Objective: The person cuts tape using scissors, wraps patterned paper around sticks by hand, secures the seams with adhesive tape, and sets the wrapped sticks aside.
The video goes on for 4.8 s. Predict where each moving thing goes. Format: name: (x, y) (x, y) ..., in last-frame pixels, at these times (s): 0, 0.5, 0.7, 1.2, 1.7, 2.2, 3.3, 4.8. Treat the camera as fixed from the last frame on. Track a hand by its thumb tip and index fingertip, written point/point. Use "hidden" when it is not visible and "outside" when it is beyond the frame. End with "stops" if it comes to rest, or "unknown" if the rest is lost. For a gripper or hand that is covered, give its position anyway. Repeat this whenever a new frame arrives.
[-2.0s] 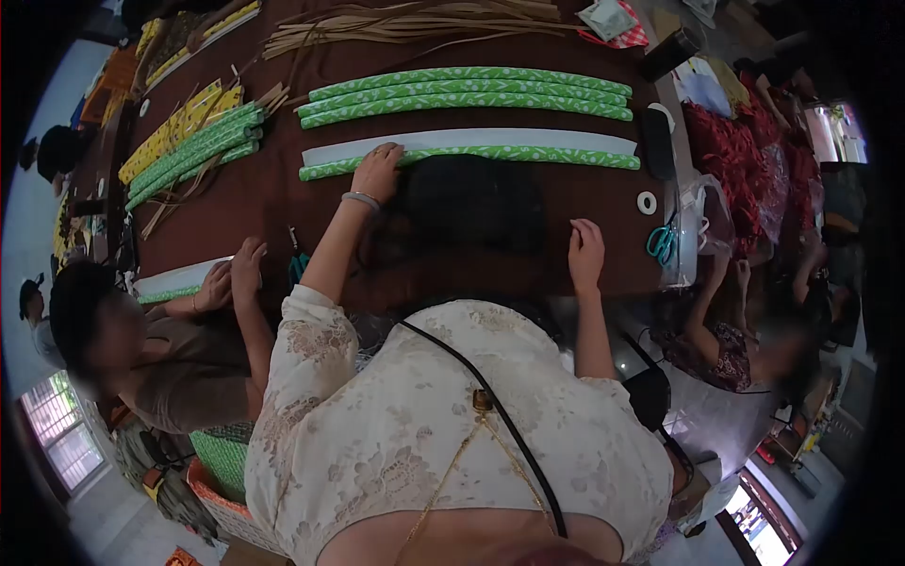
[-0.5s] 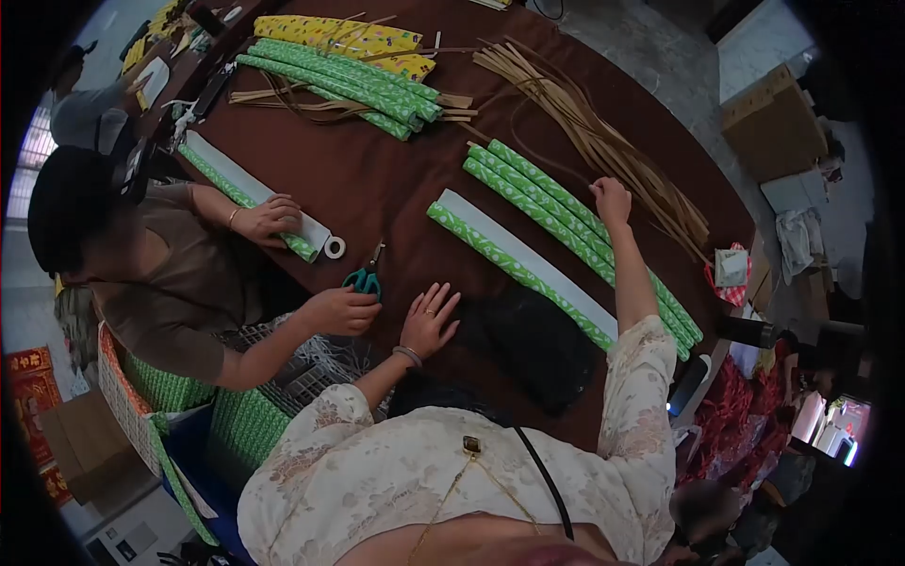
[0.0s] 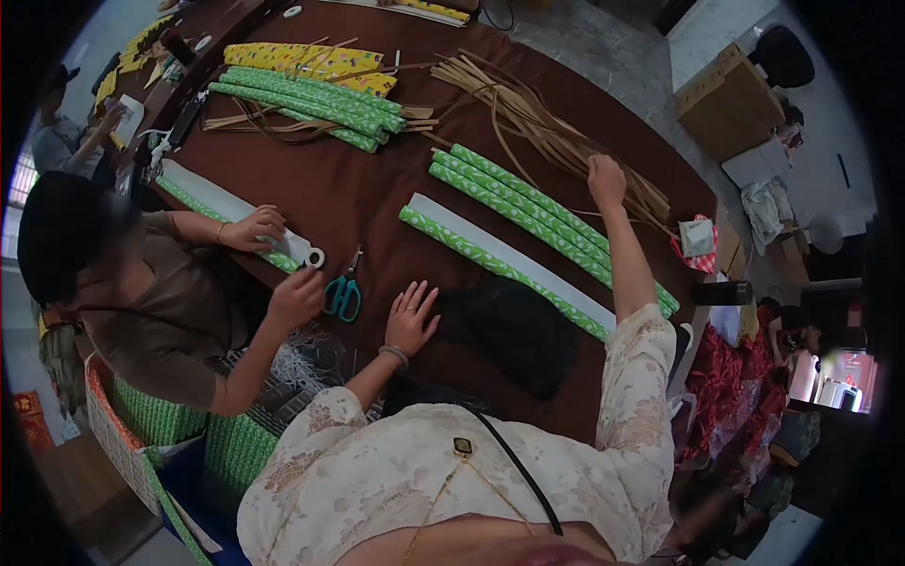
thin tan strip: (552, 137) (771, 157) (652, 314) (514, 416) (512, 387) (503, 374) (527, 346) (551, 278)
left hand: (435, 317)/(436, 290) (437, 318)/(428, 287) (438, 319)/(432, 295) (500, 389)/(511, 394) (426, 298)/(437, 299) (404, 289)/(404, 287) (375, 259)/(376, 254) (404, 192)/(403, 186)
right hand: (592, 160)/(594, 161) (769, 230)/(767, 225) (639, 446)/(640, 437) (538, 445)/(529, 448) (560, 428)/(550, 435) (563, 417)/(553, 427) (647, 414)/(646, 413) (651, 347)/(652, 348)

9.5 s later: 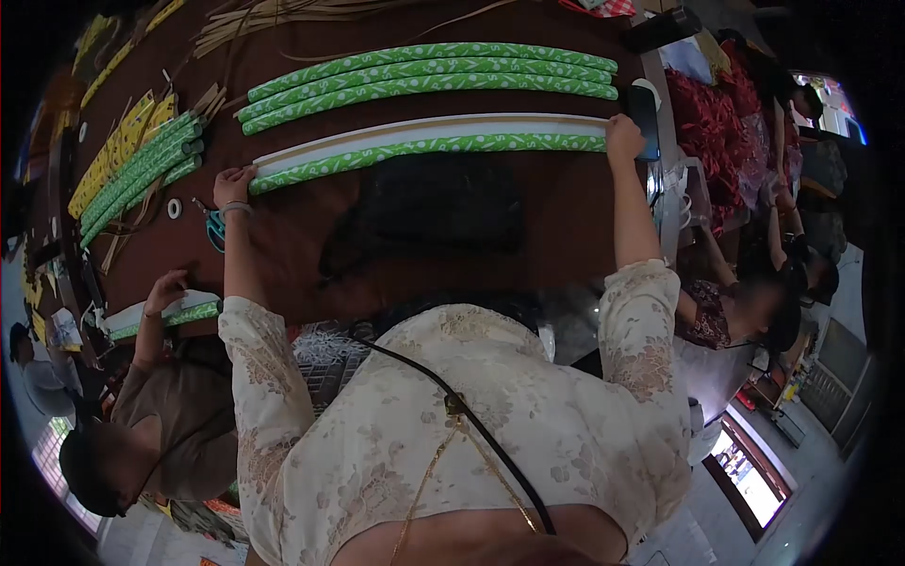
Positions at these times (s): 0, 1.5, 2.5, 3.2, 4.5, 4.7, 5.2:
green leaf-patterned paper roll: (427, 140) (434, 137) (409, 125) (393, 135) (422, 133) (426, 134) (430, 138)
thin tan strip: (427, 125) (435, 121) (403, 114) (384, 126) (416, 123) (419, 122) (427, 125)
left hand: (254, 168)/(236, 173) (254, 167)/(237, 171) (253, 169)/(239, 175) (255, 169)/(234, 175) (319, 153)/(318, 147) (270, 159)/(273, 156) (327, 173)/(322, 153)
right hand: (613, 122)/(613, 124) (488, 126)/(487, 123) (601, 123)/(604, 121) (564, 123)/(570, 112) (524, 148)/(532, 128) stops

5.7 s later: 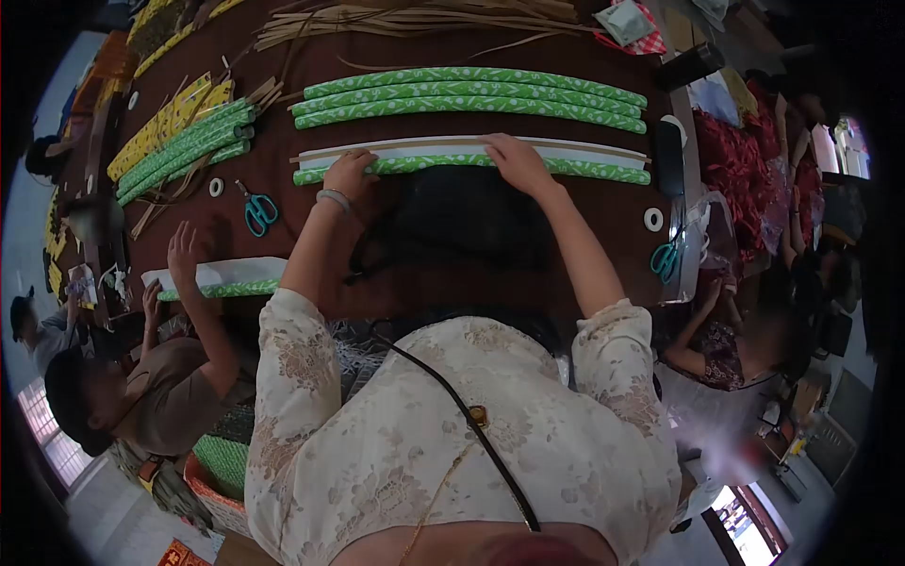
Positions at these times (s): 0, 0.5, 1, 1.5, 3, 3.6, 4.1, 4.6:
green leaf-patterned paper roll: (471, 157) (467, 153) (443, 152) (452, 151) (474, 157) (460, 153) stops
thin tan strip: (471, 141) (465, 139) (447, 137) (454, 136) (474, 144) (459, 140) stops
right hand: (489, 149)/(486, 141) (534, 156)/(532, 147) (562, 178)/(562, 157) (561, 178)/(558, 160) (572, 176)/(576, 157) (581, 174)/(580, 156) stops

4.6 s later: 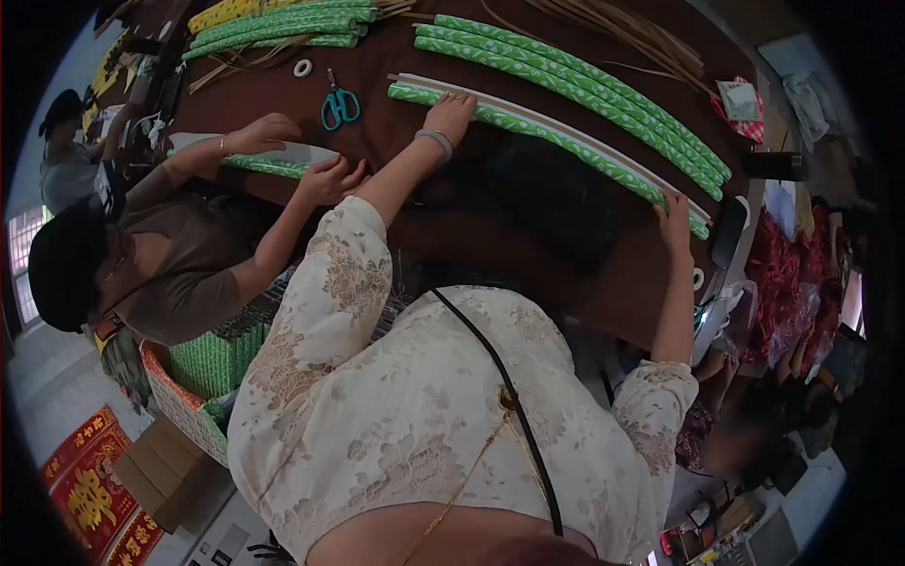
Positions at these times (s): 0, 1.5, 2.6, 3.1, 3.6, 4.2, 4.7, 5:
green leaf-patterned paper roll: (563, 140) (580, 143) (580, 139) (587, 135) (596, 184) (568, 236) (570, 244) (571, 245)
left hand: (470, 114)/(472, 101) (475, 113)/(486, 92) (493, 112)/(506, 94) (501, 104)/(509, 89) (468, 151)/(470, 133) (478, 245)/(464, 255) (484, 270)/(473, 285) (487, 276)/(476, 293)
right hand: (658, 205)/(661, 189) (661, 200)/(665, 186) (650, 199)/(652, 174) (647, 181)/(653, 162) (646, 212)/(644, 190) (609, 240)/(624, 217) (682, 226)/(691, 211) (687, 220)/(696, 208)

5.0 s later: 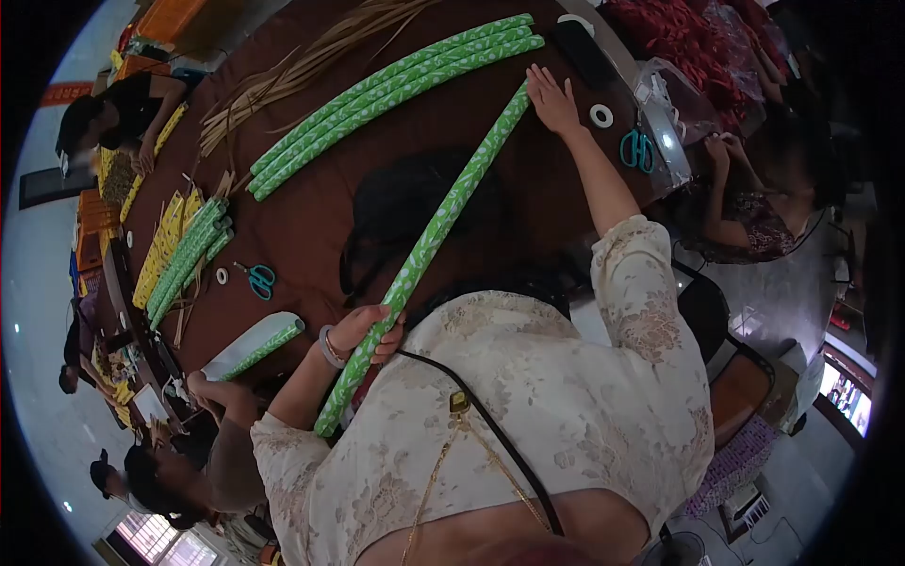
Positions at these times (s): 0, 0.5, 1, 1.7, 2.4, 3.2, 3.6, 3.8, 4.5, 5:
green leaf-patterned paper roll: (444, 219) (444, 232) (444, 241) (444, 244) (441, 249) (437, 248) (408, 276) (357, 279) (326, 306) (328, 314)
left hand: (389, 308)/(397, 324) (395, 313)/(405, 330) (403, 324)/(409, 338) (407, 324)/(413, 339) (407, 327)/(410, 342) (398, 322)/(409, 338) (377, 306)/(397, 335) (327, 293)/(345, 265) (342, 315)/(322, 294) (341, 322)/(315, 308)
right hand: (528, 89)/(527, 71) (495, 175)/(482, 147) (486, 193)/(463, 166) (444, 306)/(416, 307) (527, 155)/(493, 139) (479, 209)/(449, 189) (436, 249)/(405, 243) (404, 247)/(376, 229) (352, 316)/(310, 300) unknown

